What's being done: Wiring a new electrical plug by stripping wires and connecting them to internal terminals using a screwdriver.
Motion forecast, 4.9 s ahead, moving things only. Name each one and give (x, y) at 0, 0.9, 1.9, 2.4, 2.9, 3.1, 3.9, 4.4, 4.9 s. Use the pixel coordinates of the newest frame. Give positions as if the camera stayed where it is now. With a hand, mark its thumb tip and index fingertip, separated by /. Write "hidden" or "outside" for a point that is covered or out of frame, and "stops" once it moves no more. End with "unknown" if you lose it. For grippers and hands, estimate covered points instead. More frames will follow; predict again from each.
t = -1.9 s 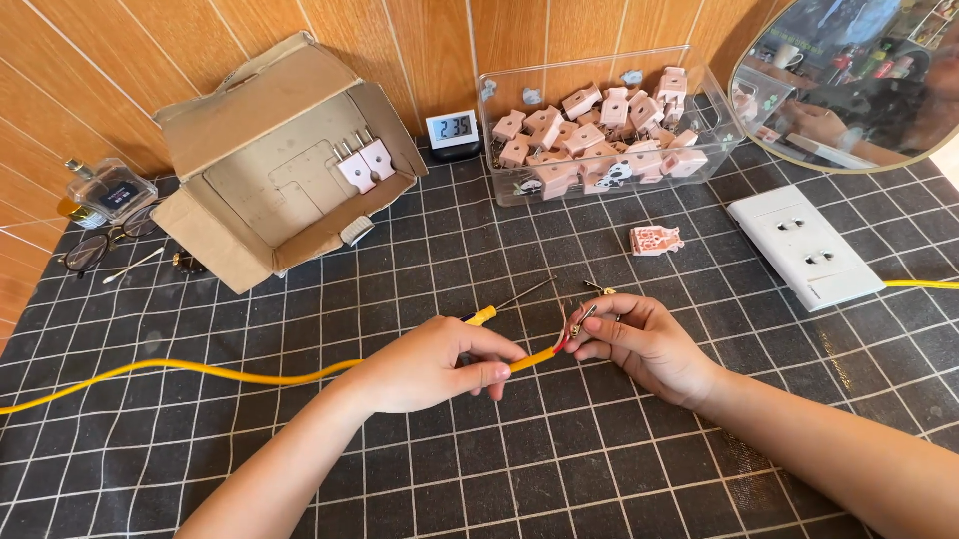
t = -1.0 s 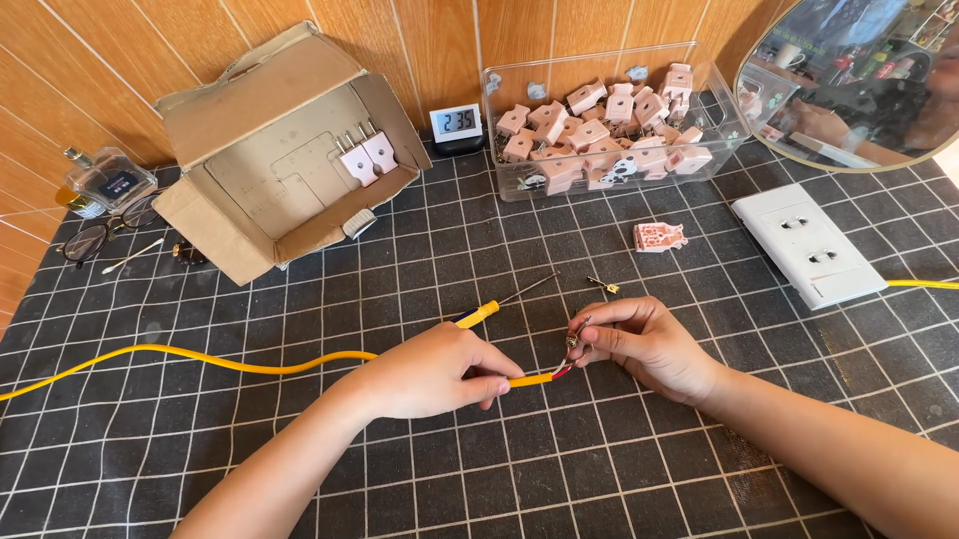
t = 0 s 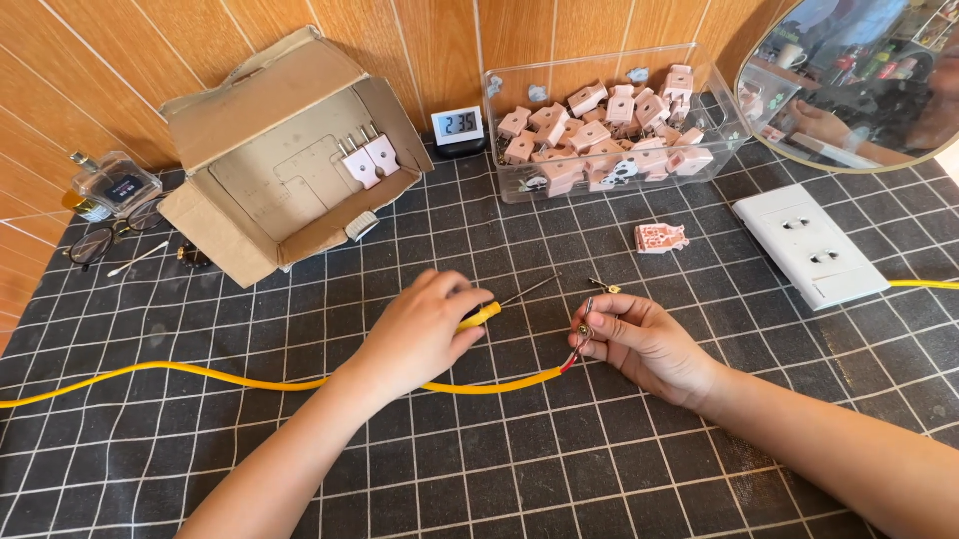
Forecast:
yellow and blue screwdriver: (498, 307) (494, 324) (524, 345) (515, 329) (540, 386) (539, 382) (538, 386) (533, 381) (536, 389)
metal plug pin: (586, 319) (584, 317) (582, 322) (581, 319) (582, 311) (570, 294) (570, 292) (560, 291) (570, 300)
metal plug pin: (605, 286) (605, 286) (605, 286) (605, 286) (605, 286) (605, 286) (605, 286) (598, 283) (587, 303)
left hand: (480, 331)/(490, 304) (480, 309)/(487, 324) (513, 364)/(510, 349) (492, 339)/(514, 320) (531, 381)/(536, 364) (530, 377)/(536, 358) (546, 369)/(530, 366) (529, 375)/(534, 360) (545, 376)/(533, 373)
right hand: (590, 315)/(577, 312) (588, 312)/(580, 307) (592, 319)/(584, 311) (591, 316)/(582, 308) (594, 305)/(578, 297) (581, 324)/(575, 316) (579, 332)/(573, 335) (601, 298)/(599, 281) (594, 308)/(588, 299)

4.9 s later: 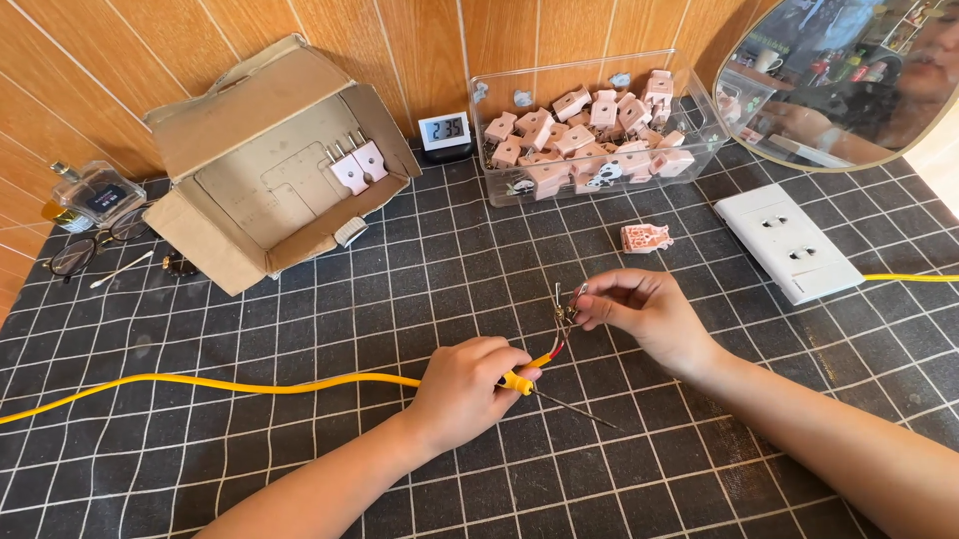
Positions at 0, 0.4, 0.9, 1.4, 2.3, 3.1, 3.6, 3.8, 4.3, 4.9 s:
yellow and blue screwdriver: (527, 388) (527, 391) (518, 378) (511, 369) (515, 372) (518, 379) (524, 380) (531, 380) (480, 320) (490, 338)
metal plug pin: (559, 299) (559, 305) (550, 303) (548, 312) (551, 323) (547, 314) stops
metal plug pin: (575, 302) (567, 319) stops
left hand: (536, 376)/(525, 372) (537, 376)/(525, 375) (522, 378)/(531, 369) (523, 379)/(529, 384) (533, 388)/(525, 405) (514, 386)/(522, 375) (520, 385)/(521, 381) (527, 388)/(527, 353) (468, 323)/(472, 317) (480, 335)/(487, 331)
right hand: (583, 307)/(577, 298) (576, 327)/(566, 317) (578, 322)/(573, 314) (578, 316)/(572, 309) (576, 325)/(568, 317) (573, 322)/(563, 325) stops

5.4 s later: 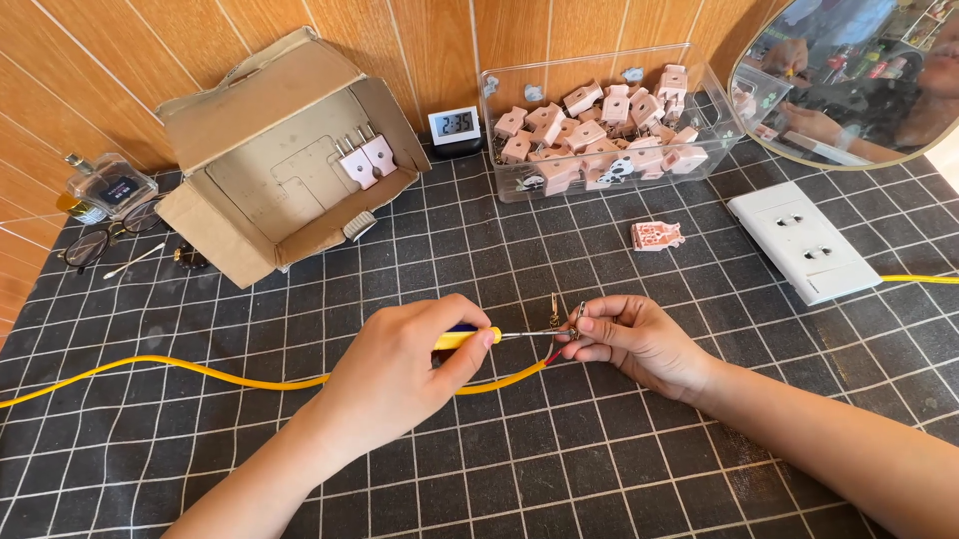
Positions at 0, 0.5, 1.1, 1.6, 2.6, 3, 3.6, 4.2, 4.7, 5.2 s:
yellow and blue screwdriver: (494, 335) (489, 324) (486, 317) (491, 323) (510, 343) (505, 339) hidden hidden (452, 284) (446, 282)
metal plug pin: (554, 310) (555, 307) (556, 305) (555, 309) (554, 312) (555, 311) (558, 313) (565, 316) (558, 305) (552, 252)
metal plug pin: (577, 322) (577, 319) (579, 317) (578, 320) (576, 320) (575, 320) (577, 322) (579, 324) (581, 313) (562, 274)
left hand: (489, 339)/(485, 338) (477, 324)/(485, 315) (470, 318)/(482, 307) (478, 323)/(487, 311) (507, 365)/(498, 351) (503, 355)/(491, 321) (519, 370)/(506, 367) (512, 366)/(523, 359) (458, 302)/(460, 287) (537, 340)/(543, 340)
right hand: (583, 324)/(570, 326) (582, 317)/(569, 319) (582, 315)/(569, 317) (580, 318)/(568, 320) (581, 323)/(568, 325) (582, 322)/(569, 323) (583, 323)/(572, 325) (584, 320)/(575, 325) (586, 309)/(577, 316) (611, 286)/(600, 274)

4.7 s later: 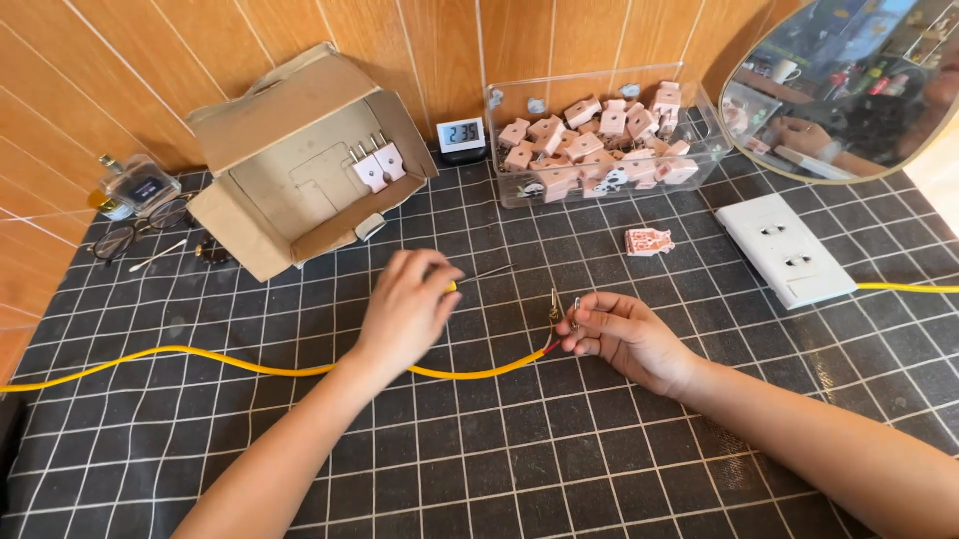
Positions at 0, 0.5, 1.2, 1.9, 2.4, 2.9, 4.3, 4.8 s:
yellow electrical cable: (292, 371) (280, 365) (267, 356) (274, 366) (276, 372) (278, 371) (272, 402) (275, 404)
metal plug pin: (554, 305) (550, 255) (526, 254) (563, 294) (566, 288) (561, 292) hidden hidden
metal plug pin: (575, 313) (559, 276) (532, 269) (578, 297) (579, 297) (574, 299) hidden hidden
pink plug base half: (647, 240) (647, 240) (634, 239) (574, 303) (575, 301) (573, 305) (554, 365) (553, 362)
left hand: (462, 300)/(464, 287) (534, 336)/(539, 337) (515, 332)/(527, 320) (525, 347)/(550, 333) (522, 350)/(552, 333) (521, 352)/(552, 336) (542, 329)/(544, 330) (547, 318)/(551, 316)
right hand: (580, 310)/(572, 316) (602, 288)/(593, 277) (632, 246)/(635, 229) (563, 317)/(547, 288) (563, 320)/(548, 291) (565, 311)/(547, 298) (540, 337)/(528, 373) (537, 353)/(529, 377)

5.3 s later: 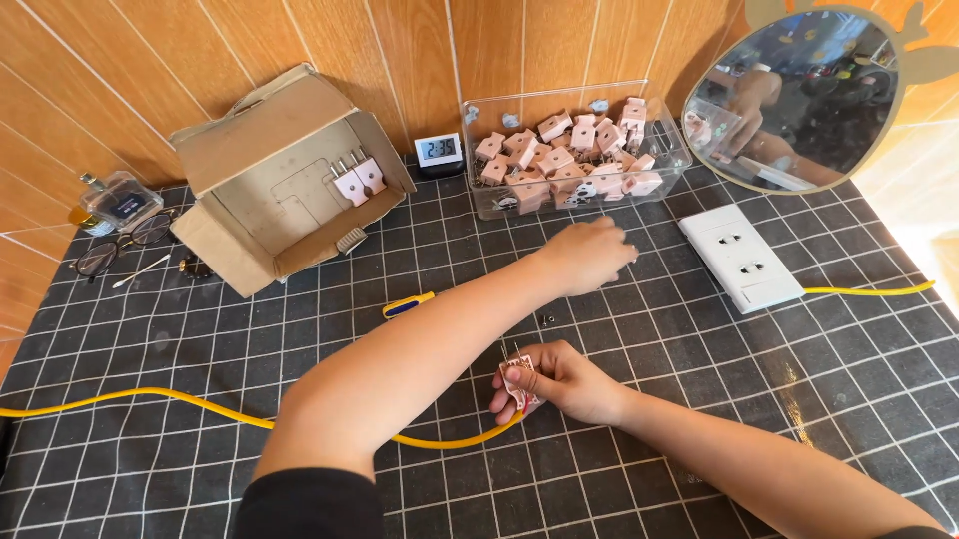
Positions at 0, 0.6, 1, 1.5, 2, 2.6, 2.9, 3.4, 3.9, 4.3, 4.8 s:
yellow electrical cable: (252, 419) (264, 422) (268, 400) (271, 396) (270, 396) (272, 395) (255, 396) (263, 400) (271, 408) stops
pink plug base half: (518, 379) (521, 372) (536, 344) (539, 346) (534, 343) (540, 358) (514, 472) (524, 387) (535, 345) stops
pink plug cover half: hidden hidden hidden (517, 346) (520, 346) (525, 359) (511, 462) (522, 397) (529, 352) stops
left hand: (610, 273)/(623, 260) (457, 328)/(471, 329) (479, 339)/(466, 309) (529, 373)/(529, 344) (526, 371)/(528, 345) (523, 381)/(520, 364) (528, 340)/(550, 321) (502, 373)/(509, 361) (478, 343)/(482, 329) (473, 342)/(483, 339) (514, 369)/(517, 361)
right hand: (504, 372)/(499, 394) (509, 363)/(493, 381) (529, 330)/(508, 341) (524, 343)/(518, 358) (524, 375)/(516, 361) (519, 376)/(514, 372) (518, 465)/(488, 447) (510, 415)/(499, 393) (517, 363)/(505, 353) (511, 360)/(500, 350) (508, 379)/(505, 329)

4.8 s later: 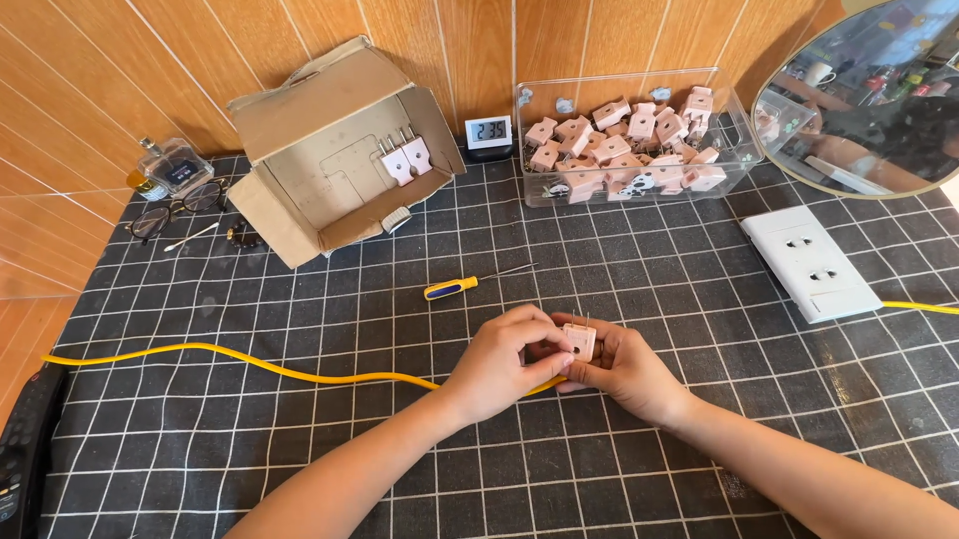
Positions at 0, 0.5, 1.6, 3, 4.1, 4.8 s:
yellow electrical cable: (315, 377) (313, 371) (299, 370) (304, 371) (324, 356) (326, 355)
yellow and blue screwdriver: (475, 281) (475, 281) (475, 281) (475, 281) (532, 316) (529, 318)
pink plug base half: (586, 340) (579, 348) (536, 309) (566, 337) (604, 295) (603, 295)
pink plug cover half: (577, 344) (568, 351) (525, 313) (572, 328) (597, 297) (594, 296)
left hand: (563, 360)/(567, 351) (568, 368)/(574, 333) (536, 319)/(534, 302) (564, 347)/(565, 314) (522, 326)/(512, 316) (525, 319)/(506, 322)
right hand: (554, 370)/(551, 318) (561, 377)/(577, 285) (537, 386)/(539, 332) (563, 363)/(561, 339) (590, 314)/(592, 304) (588, 312)/(591, 303)

